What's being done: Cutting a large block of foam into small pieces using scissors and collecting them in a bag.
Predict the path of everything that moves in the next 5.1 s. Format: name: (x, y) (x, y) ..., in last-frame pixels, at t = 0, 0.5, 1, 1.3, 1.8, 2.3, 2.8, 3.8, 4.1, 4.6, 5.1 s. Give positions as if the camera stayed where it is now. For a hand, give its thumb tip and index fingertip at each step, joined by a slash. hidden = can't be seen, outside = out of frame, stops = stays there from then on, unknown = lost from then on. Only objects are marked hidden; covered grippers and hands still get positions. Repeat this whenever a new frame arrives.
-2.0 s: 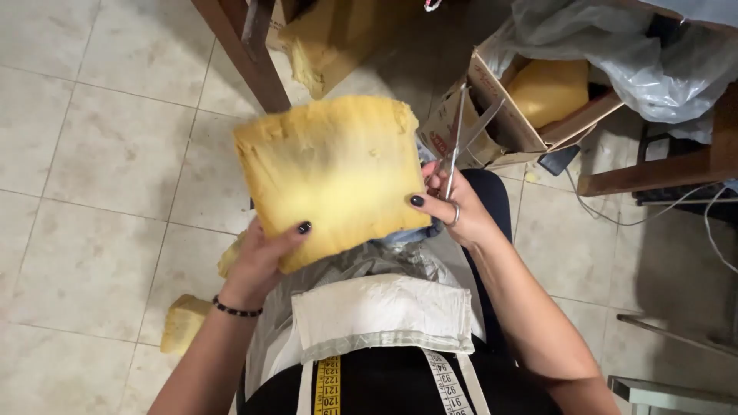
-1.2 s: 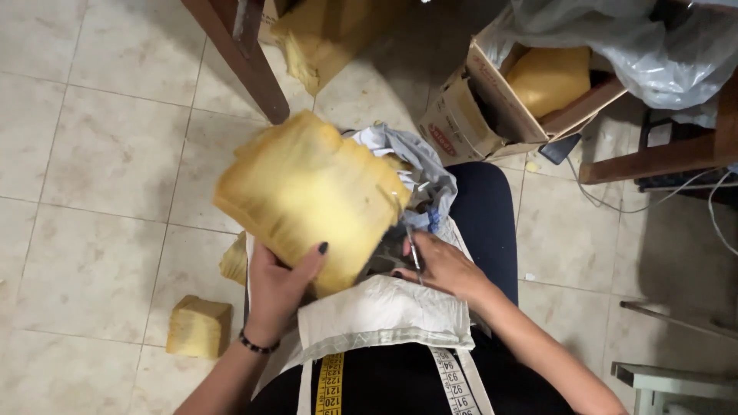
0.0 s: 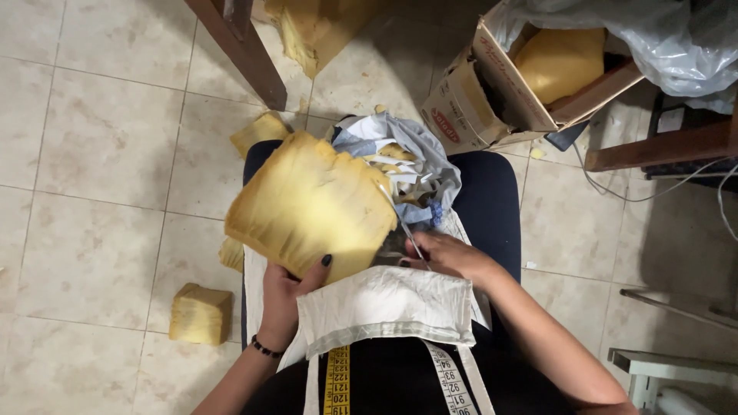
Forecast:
large yellow foam block: (311, 207) (327, 207) (318, 204) (317, 206) (318, 205) (326, 205) (340, 209) (346, 208) (324, 189) (330, 219) (348, 227)
metal scissors: (405, 227) (405, 220) (412, 233) (400, 224) (402, 228) (423, 223) (409, 223) (414, 220) (434, 214) (413, 219) (410, 216)
left hand: (331, 255)/(308, 234) (339, 257)/(319, 234) (338, 255)/(318, 233) (335, 259)/(320, 237) (335, 249)/(315, 228) (337, 255)/(319, 228) (340, 267)/(334, 245) (345, 267)/(345, 248) (314, 240)/(306, 200) (285, 227)/(297, 171) (380, 176)/(370, 144)
right hand: (404, 268)/(411, 254) (394, 251)/(408, 251) (413, 273)/(423, 256) (390, 268)/(408, 269) (392, 262)/(405, 266) (420, 261)/(422, 257) (397, 257)/(412, 254) (398, 250)/(413, 252) (427, 251)/(434, 249) (406, 258)/(414, 246) (400, 256)/(413, 254)

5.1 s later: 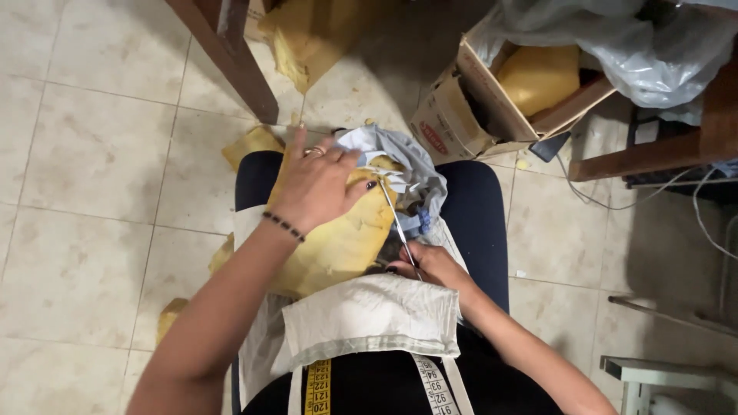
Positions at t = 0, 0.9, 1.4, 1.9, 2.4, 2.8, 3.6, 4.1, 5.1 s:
large yellow foam block: (337, 234) (342, 231) (340, 236) (338, 239) (341, 236) (336, 232) (333, 228) (341, 224) (351, 229)
metal scissors: (398, 224) (407, 229) (407, 214) (402, 228) (401, 227) (419, 223) (396, 216) (399, 223) (400, 221)
left hand: (367, 184)/(358, 153) (368, 185)/(359, 181) (362, 178)/(354, 181) (360, 186)/(357, 181) (359, 183)/(355, 184) (362, 189)/(353, 171) (353, 176)/(342, 165) (353, 165)/(345, 155) (363, 185)/(354, 171)
right hand: (389, 263)/(402, 261) (401, 263)/(406, 262) (400, 250)/(414, 254) (396, 263)/(410, 251) (393, 263)/(408, 261) (414, 267)/(424, 257) (388, 252)/(403, 251) (386, 257)/(405, 246) (391, 247)/(403, 249)

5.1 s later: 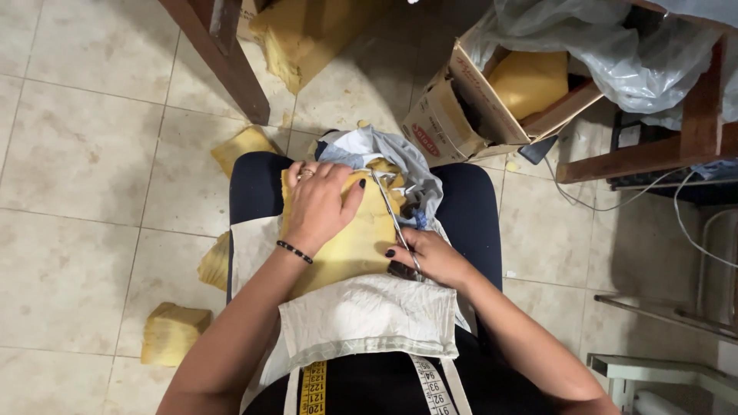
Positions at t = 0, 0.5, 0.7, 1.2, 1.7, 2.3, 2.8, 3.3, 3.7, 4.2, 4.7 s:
metal scissors: (395, 224) (407, 222) (406, 232) (397, 255) (409, 232) (401, 230) (399, 232) (417, 226) (403, 224) (410, 225) (406, 230)
left hand: (359, 187)/(350, 174) (349, 183)/(340, 168) (350, 181)/(341, 167) (358, 187)/(352, 170) (351, 193)/(348, 171) (362, 199)/(362, 181) (362, 195)/(347, 176) (359, 199)/(357, 178) (365, 203)/(357, 182) (359, 201)/(348, 185) (355, 203)/(345, 188)
right hand: (386, 250)/(398, 252) (400, 258)/(412, 262) (405, 266)/(410, 260) (380, 264)/(392, 267) (408, 272)/(425, 264) (393, 262)/(406, 255) (387, 259)/(401, 262) (417, 263)/(425, 263) (397, 264)/(413, 249) (408, 261)/(421, 265) (399, 268)/(411, 250)

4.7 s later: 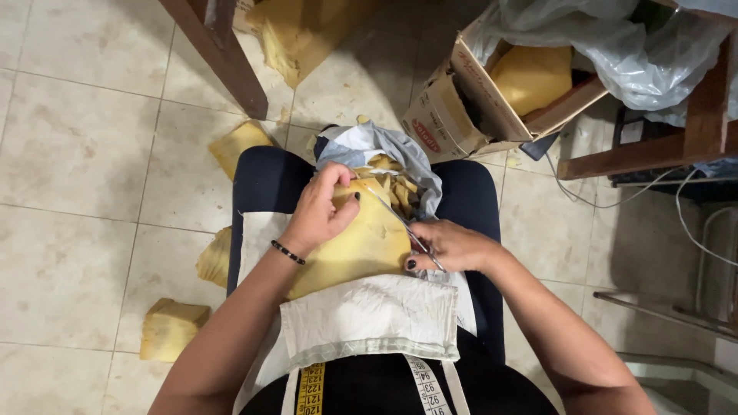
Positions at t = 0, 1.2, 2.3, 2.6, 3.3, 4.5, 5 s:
large yellow foam block: (355, 234) (372, 147) (328, 237) (334, 227) stops
metal scissors: (407, 228) (465, 168) (404, 247) (400, 234) (416, 226) (421, 238) (386, 234)
left hand: (355, 201)/(346, 186) (352, 257)/(358, 266) (328, 195)/(290, 161) (328, 185)/(294, 156) (339, 181)/(306, 158) (325, 186)/(304, 164) (332, 185)/(309, 163)
right hand: (400, 268)/(412, 249) (458, 193)/(421, 177) (402, 285)/(409, 266) (393, 272)/(404, 254) (411, 267)/(422, 262) (418, 274)/(427, 264) (376, 278)/(389, 278)

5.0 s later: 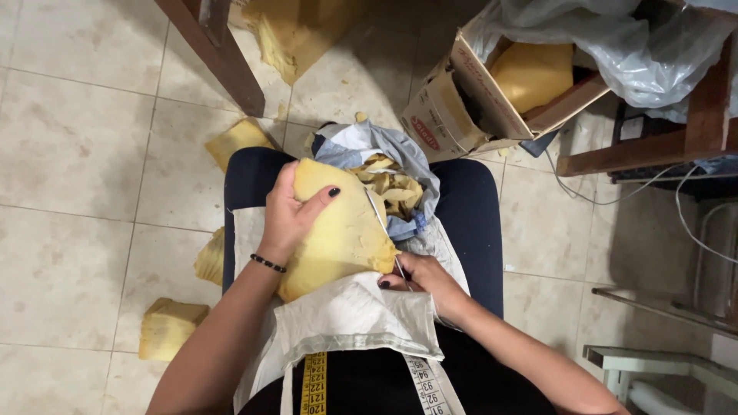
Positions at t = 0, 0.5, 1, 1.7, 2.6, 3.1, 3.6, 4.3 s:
large yellow foam block: (338, 228) (342, 229) (334, 228) (342, 236) (340, 240) (347, 242) (356, 245) (342, 233)
metal scissors: (386, 235) (385, 223) (415, 226) (389, 236) (412, 221) (392, 227) (390, 224) (426, 216)
left hand: (331, 186)/(307, 164) (342, 191)/(319, 167) (341, 194)/(319, 149) (352, 207)/(337, 177) (349, 201)/(345, 174) (369, 211)/(367, 186) (367, 213)/(361, 197) (338, 186)/(333, 159)
right hand: (377, 280)/(389, 279) (379, 259)/(381, 257) (409, 266)/(416, 250) (375, 277)/(393, 273) (410, 260)/(418, 254) (389, 272)/(409, 249) (381, 265)/(403, 251) (416, 251)/(415, 236)

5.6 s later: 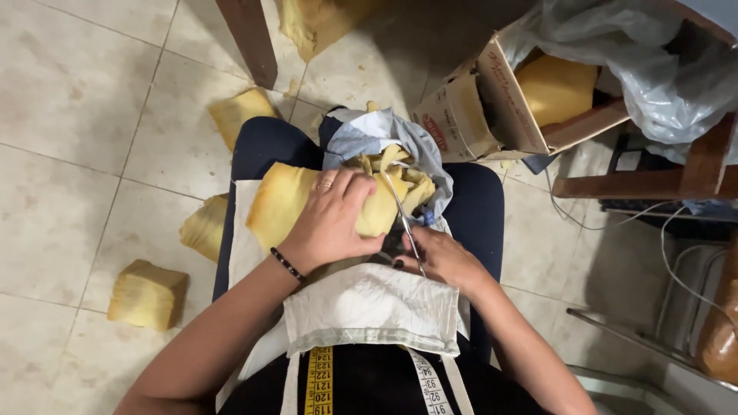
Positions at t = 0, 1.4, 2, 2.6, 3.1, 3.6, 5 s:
large yellow foam block: (319, 205) (376, 177) (318, 190) (328, 201) (325, 199) (334, 201) (338, 203)
metal scissors: (405, 221) (456, 199) (440, 243) (401, 222) (402, 220) (405, 238) (400, 218)
left hand: (382, 239)/(372, 193) (312, 185)/(329, 112) (308, 205)/(282, 172) (324, 207)/(298, 179) (321, 203)/(294, 178) (325, 205)/(294, 183) (335, 219)/(306, 186)
right hand: (392, 260)/(407, 249) (432, 235)/(435, 194) (425, 266)/(429, 254) (389, 262)/(402, 261) (396, 260)/(402, 263) (390, 270)/(398, 254) (388, 265)/(403, 261)

